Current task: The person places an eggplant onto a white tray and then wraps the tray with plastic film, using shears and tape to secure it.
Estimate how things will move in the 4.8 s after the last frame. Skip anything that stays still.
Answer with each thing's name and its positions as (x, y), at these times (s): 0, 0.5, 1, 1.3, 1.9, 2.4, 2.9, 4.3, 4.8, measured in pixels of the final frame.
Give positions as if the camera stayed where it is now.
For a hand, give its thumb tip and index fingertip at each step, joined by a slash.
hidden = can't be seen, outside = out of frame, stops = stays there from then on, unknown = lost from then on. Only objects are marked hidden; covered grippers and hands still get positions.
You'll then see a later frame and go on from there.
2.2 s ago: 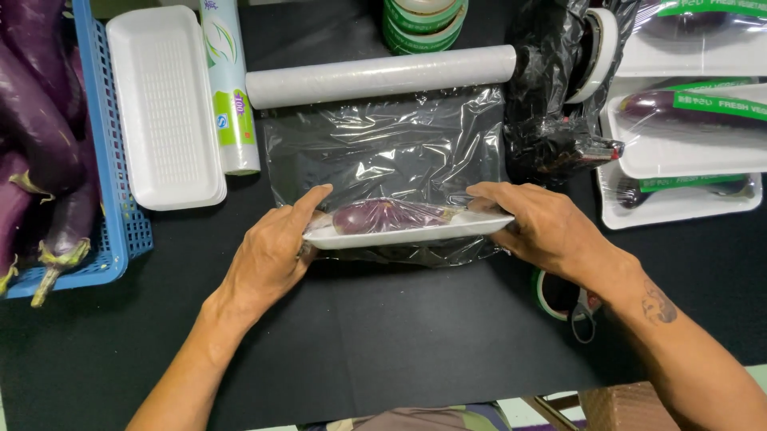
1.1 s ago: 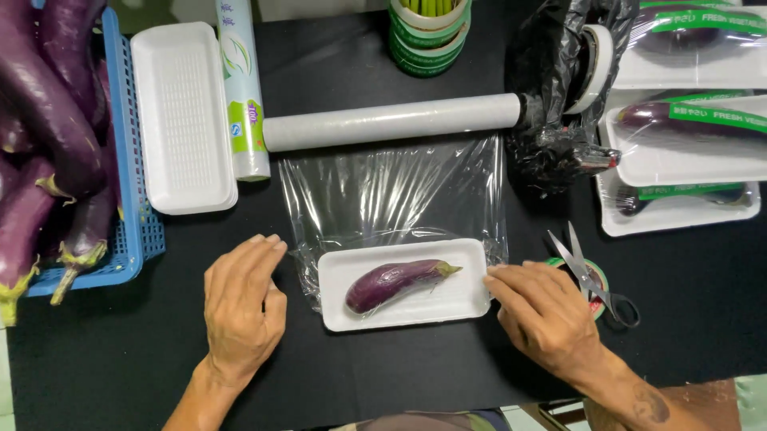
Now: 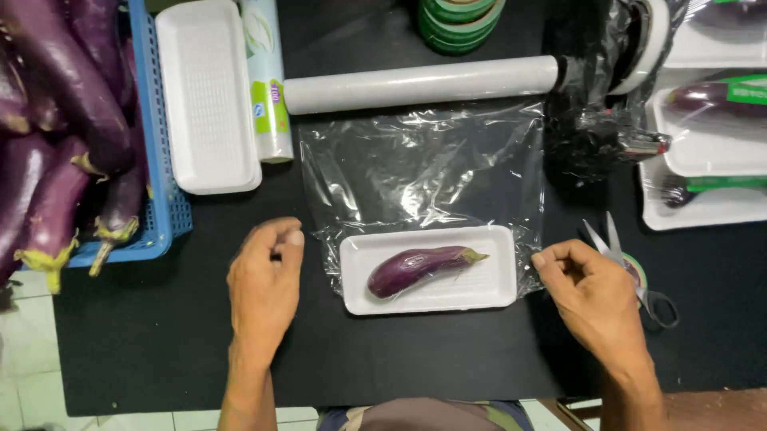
left hand: (293, 229)/(298, 218) (312, 214)/(310, 217) (317, 260)/(330, 263) (313, 274)/(325, 276) (318, 308)/(320, 315) (314, 304)/(323, 304) (294, 306)/(320, 300) (315, 306)/(324, 306) (321, 315)/(324, 306)
right hand: (542, 258)/(539, 270) (546, 256)/(540, 274) (539, 270)/(533, 279) (543, 268)/(540, 278) (544, 268)/(541, 279) (544, 269)/(539, 279) (545, 272)/(540, 280) (546, 274)/(540, 280) (555, 294)/(545, 272)

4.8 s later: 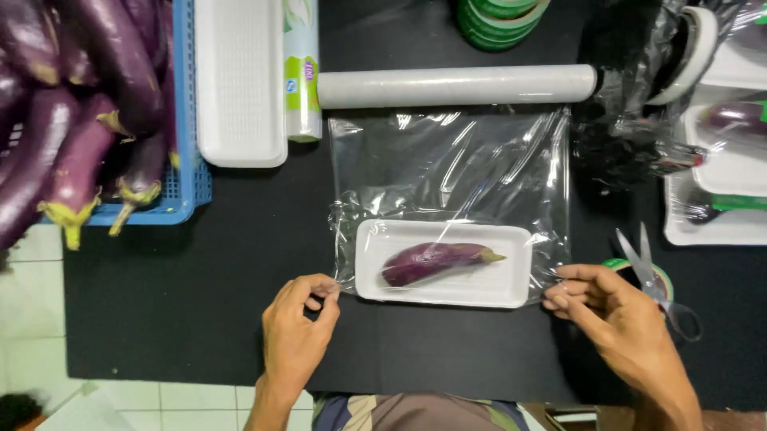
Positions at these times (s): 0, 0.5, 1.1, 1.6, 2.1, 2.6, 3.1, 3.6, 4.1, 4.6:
sheet of clear plastic film: (448, 226) (450, 222) (464, 199) (482, 195) (478, 194) (486, 193) (426, 223) (435, 222) stops
left hand: (330, 298)/(334, 289) (333, 307)/(343, 297) (340, 298)/(342, 298) (344, 304)/(346, 303) (344, 303)/(346, 303) (329, 292)/(335, 290) (322, 290)/(328, 288) (323, 288)/(327, 286) (326, 294)/(332, 294) (324, 293)/(330, 292)
right hand: (566, 298)/(557, 275) (564, 278)/(566, 256) (330, 215)/(338, 209) (305, 199)/(336, 199) (330, 196)/(341, 203) (328, 173)/(334, 165) (568, 299)/(560, 278) (560, 290)/(558, 289) (575, 288)/(578, 298) (541, 301)/(533, 293)

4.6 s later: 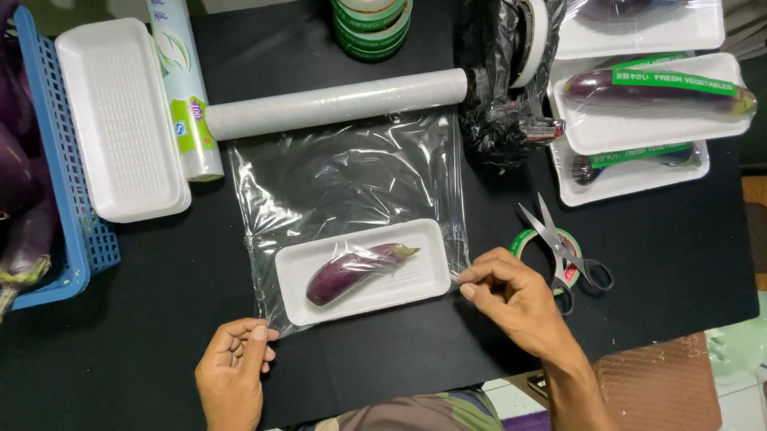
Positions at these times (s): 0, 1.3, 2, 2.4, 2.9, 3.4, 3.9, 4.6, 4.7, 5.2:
sheet of clear plastic film: (357, 233) (364, 244) (363, 247) (363, 248) (363, 248) (363, 248) (363, 248) (363, 248) (363, 248) (383, 249)
black-handled scissors: (562, 249) (562, 249) (562, 249) (562, 249) (589, 252) (554, 221) (547, 212) (522, 196) stops
left hand: (259, 328)/(267, 326) (259, 338)/(269, 337) (257, 339)/(263, 336) (280, 265)/(284, 255) (350, 127)/(351, 88) (351, 100)/(346, 67) (353, 101)/(347, 72) (368, 110)/(363, 68) (396, 132)/(399, 101) (441, 180)/(458, 191)
right hand: (467, 288)/(459, 282) (479, 287)/(475, 292) (486, 291)/(482, 302) (588, 303)/(610, 274) (604, 299)/(601, 251) (569, 251)/(556, 231) (562, 240)/(539, 223) (546, 220)/(518, 199) (550, 215)/(517, 197) (547, 227)/(517, 194)

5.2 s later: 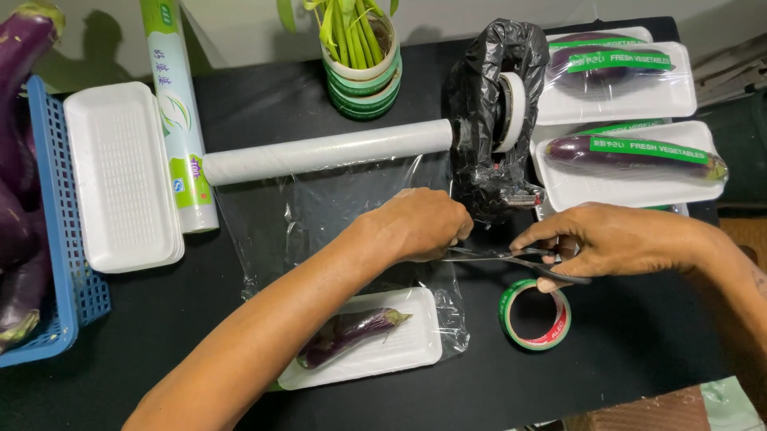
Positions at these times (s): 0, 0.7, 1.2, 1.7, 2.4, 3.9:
sheet of clear plastic film: (378, 299) (379, 299) (378, 298) (380, 298) (355, 319) (355, 319)
black-handled scissors: (509, 256) (496, 258) (480, 259) (460, 263) (441, 276) (321, 284)
left hand: (435, 235)/(452, 245) (445, 232)/(452, 243) (447, 233)/(455, 242) (464, 239)/(461, 240) (365, 166)/(383, 134) (369, 166)/(388, 130)
right hand: (537, 290)/(509, 251) (526, 271)/(497, 257) (502, 287)/(479, 264) (478, 295)/(459, 265) (457, 304)/(439, 269) (379, 306)/(378, 275)

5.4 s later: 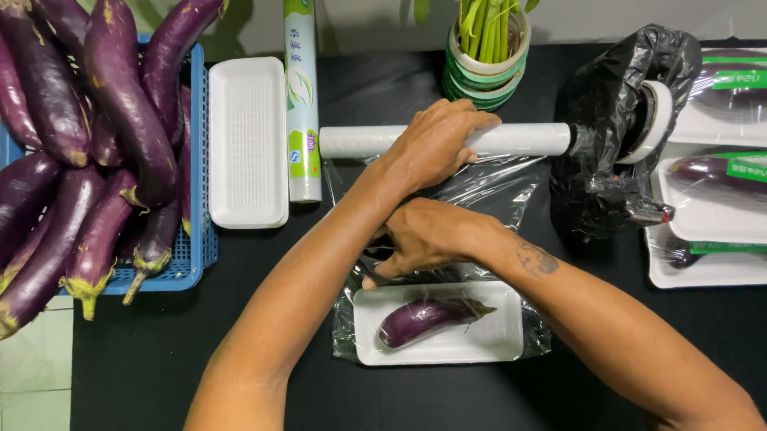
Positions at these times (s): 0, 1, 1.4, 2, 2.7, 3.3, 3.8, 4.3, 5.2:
roll of clear plastic film: (445, 140) (437, 138) (437, 137) (438, 132) (440, 131) (455, 123) (453, 123) (441, 130) (441, 130)
sheet of clear plastic film: (439, 310) (439, 310) (439, 310) (439, 310) (439, 310) (439, 310) (439, 310) (439, 310) (440, 327)
black-handled scissors: (369, 257) (631, 347) (628, 325) stops
left hand: (473, 157)/(499, 126) (446, 155)/(461, 110) (420, 156)/(437, 122) (421, 145)/(431, 116) (393, 146)/(398, 113) (382, 146)/(388, 119) (379, 143)/(387, 114) (312, 301)/(308, 276) (341, 325)/(346, 310)
right hand: (367, 285)/(388, 252) (653, 397)/(665, 366) (566, 291)/(565, 280) (522, 249)/(526, 257) (555, 197)/(553, 194) (539, 125)/(532, 125) (545, 122)/(528, 114) (564, 322)/(563, 300) (568, 379)/(564, 376)

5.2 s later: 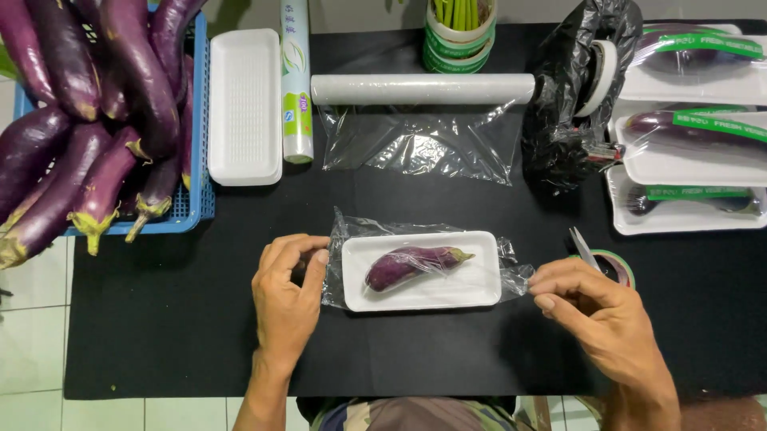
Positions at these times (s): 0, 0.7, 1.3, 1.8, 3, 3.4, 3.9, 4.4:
white foam tray: (421, 272) (421, 272) (421, 272) (421, 272) (421, 272) (428, 244) (420, 246) (419, 248)
small purple eggplant: (411, 262) (411, 262) (411, 262) (411, 262) (411, 262) (416, 236) stops
sheet of clear plastic film: (422, 261) (429, 302) (424, 330) (419, 331) (427, 296) (433, 298) stops
left hand: (329, 254)/(333, 240) (336, 336)/(341, 348) (355, 430)/(353, 419) outside/(327, 412) (324, 218)/(328, 219) (410, 256)/(393, 216) (449, 276)/(453, 280) (446, 279)/(451, 274)
right hand: (539, 300)/(535, 297) (552, 360)/(541, 357) (534, 421)/(518, 411) (541, 407)/(536, 397) (525, 207)/(525, 209) (520, 192)/(520, 205) (502, 199)/(504, 193) (504, 204)/(515, 218)

